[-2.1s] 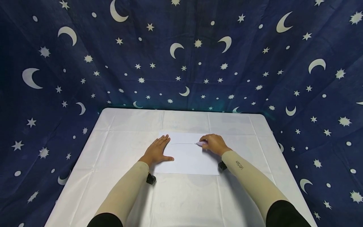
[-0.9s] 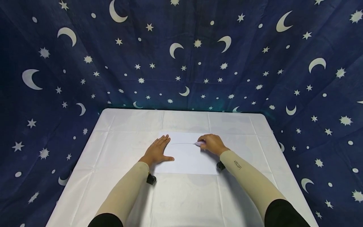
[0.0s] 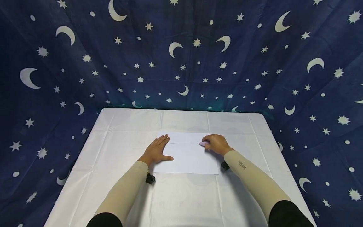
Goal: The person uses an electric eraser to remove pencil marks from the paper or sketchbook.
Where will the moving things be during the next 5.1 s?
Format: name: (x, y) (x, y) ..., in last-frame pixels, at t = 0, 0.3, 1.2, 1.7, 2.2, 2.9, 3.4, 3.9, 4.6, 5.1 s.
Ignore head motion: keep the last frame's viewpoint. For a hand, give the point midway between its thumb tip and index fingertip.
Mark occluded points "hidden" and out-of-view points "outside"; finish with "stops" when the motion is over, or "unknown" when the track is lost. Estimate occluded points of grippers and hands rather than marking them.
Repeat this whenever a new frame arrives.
small lavender electric eraser: (204, 144) (202, 144) (197, 143) (199, 143) (197, 143) (203, 144) (199, 143) stops
right hand: (205, 144) (203, 144) (199, 144) (200, 144) (199, 144) (204, 144) (201, 144) stops

